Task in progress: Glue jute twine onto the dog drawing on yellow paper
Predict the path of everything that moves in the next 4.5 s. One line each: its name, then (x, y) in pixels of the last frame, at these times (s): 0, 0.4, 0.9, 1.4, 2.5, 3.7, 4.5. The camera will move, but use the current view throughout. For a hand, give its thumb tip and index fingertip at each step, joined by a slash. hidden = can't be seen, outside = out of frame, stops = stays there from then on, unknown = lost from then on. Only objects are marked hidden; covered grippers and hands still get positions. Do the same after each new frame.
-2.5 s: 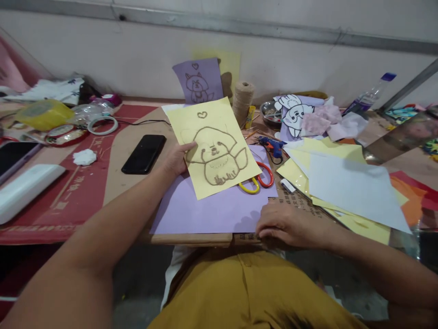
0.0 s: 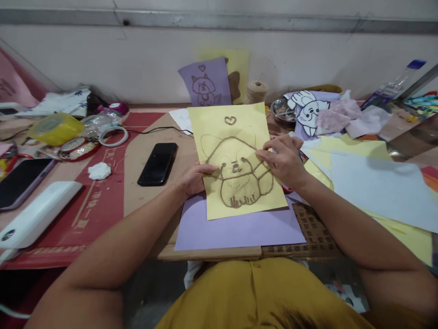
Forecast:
yellow paper with twine dog drawing: (235, 159) (233, 158) (235, 160) (231, 155) (225, 148) (217, 144) (224, 171)
left hand: (218, 171)/(223, 164) (217, 170)/(221, 163) (218, 171)/(222, 164) (216, 168)/(220, 160) (214, 163)/(216, 152) (209, 159)/(211, 142) (245, 157)/(240, 146)
right hand: (261, 154)/(256, 157) (278, 139)/(276, 144) (260, 153)/(260, 156) (278, 134)/(280, 141) (274, 135)/(271, 145) (282, 126)/(279, 136) (280, 130)/(258, 141)

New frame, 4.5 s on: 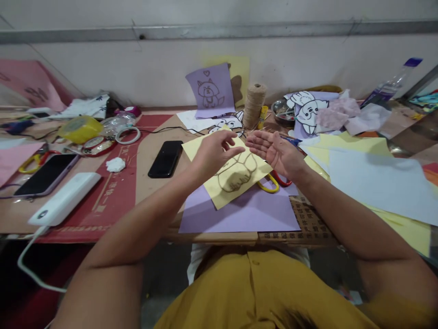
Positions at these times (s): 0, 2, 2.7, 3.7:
left hand: (243, 150)/(239, 140) (231, 121)/(229, 133) (241, 144)/(241, 143) (239, 141)/(247, 147)

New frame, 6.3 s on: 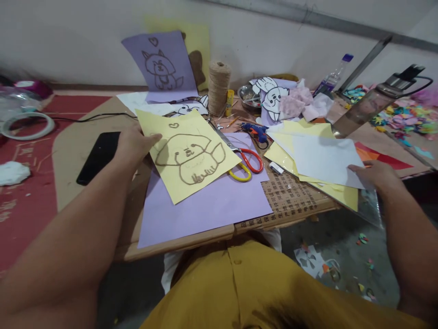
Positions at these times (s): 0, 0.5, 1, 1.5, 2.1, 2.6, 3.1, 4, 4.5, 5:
yellow paper with twine dog drawing: (185, 151) (183, 146) (183, 146) (183, 145) (181, 146) (180, 144) (172, 132) (188, 135) (185, 128) (185, 123)
white paper sheet: hidden (348, 146) (355, 108) (326, 109) (323, 107) (312, 115) (299, 125) stops
left hand: (158, 140)/(155, 133) (158, 133)/(156, 124) (162, 134)/(156, 125) (162, 135)/(156, 126) (162, 135)/(157, 125) (162, 132)/(156, 125) (149, 120)/(144, 110) (155, 121)/(162, 118) (164, 129)/(167, 119) (170, 131)/(175, 127)

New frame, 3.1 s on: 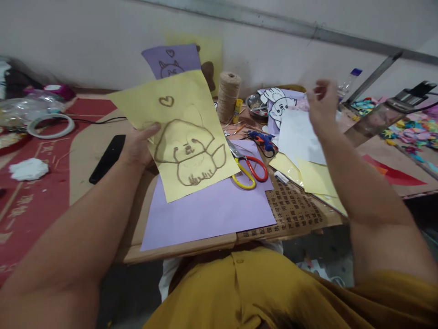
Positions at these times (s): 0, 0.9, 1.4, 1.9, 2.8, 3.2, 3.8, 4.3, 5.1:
yellow paper with twine dog drawing: (181, 137) (197, 141) (195, 134) (195, 129) (195, 129) (197, 129) (199, 130) (202, 134) (196, 129)
left hand: (162, 126)/(158, 116) (167, 127)/(174, 124) (175, 134)/(178, 125) (180, 136)/(185, 133) (186, 146)/(184, 126) (185, 149)/(189, 129) (187, 152)/(191, 136) (188, 154)/(194, 141) (182, 149)/(188, 133)
right hand: (305, 96)/(311, 86) (233, 133)/(232, 135) (225, 137)/(228, 141) (228, 138)/(230, 138) (229, 145)/(229, 146) (230, 145)/(229, 144) (233, 137)/(234, 141) (238, 132)/(244, 127) (234, 136)/(239, 142)

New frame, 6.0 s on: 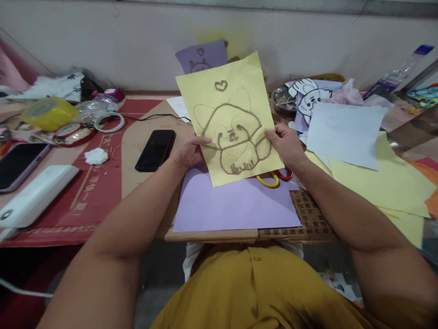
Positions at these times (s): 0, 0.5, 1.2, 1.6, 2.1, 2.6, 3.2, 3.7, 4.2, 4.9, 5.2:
yellow paper with twine dog drawing: (229, 124) (233, 129) (238, 136) (230, 140) (225, 150) (230, 149) (240, 141) (235, 136) stops
left hand: (212, 142)/(218, 130) (216, 146)/(220, 136) (219, 150)/(223, 142) (210, 132)/(212, 128) unknown
right hand: (260, 131)/(266, 137) (258, 140)/(259, 136) (261, 134)/(261, 130) (258, 133)/(262, 128) (255, 136)/(258, 132) (260, 139)/(261, 141) (270, 131)/(274, 134) (321, 95)/(308, 114) (250, 233)/(256, 216) (232, 264)/(250, 243) (256, 289)/(257, 255)

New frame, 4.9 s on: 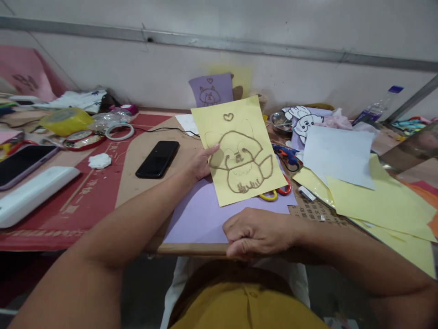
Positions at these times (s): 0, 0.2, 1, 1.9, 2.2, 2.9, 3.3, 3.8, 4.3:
yellow paper with twine dog drawing: (236, 150) (236, 151) (240, 156) (241, 165) (242, 165) (242, 166) (243, 166) (243, 166) (244, 162)
left hand: (222, 146)/(225, 141) (221, 146)/(226, 142) (223, 150)/(228, 146) (218, 145)/(230, 149) (217, 142)/(229, 145) (216, 141)/(227, 141) (216, 141)/(228, 141) (213, 138)/(229, 140) (218, 142)/(228, 143)
right hand: (225, 279)/(247, 258) (251, 311)/(254, 273) (260, 149)/(262, 146) (256, 161)/(256, 158) (258, 157)/(258, 157) (258, 158)/(258, 156) (261, 154)/(259, 155) (260, 156)/(259, 154) (262, 152)/(261, 149)

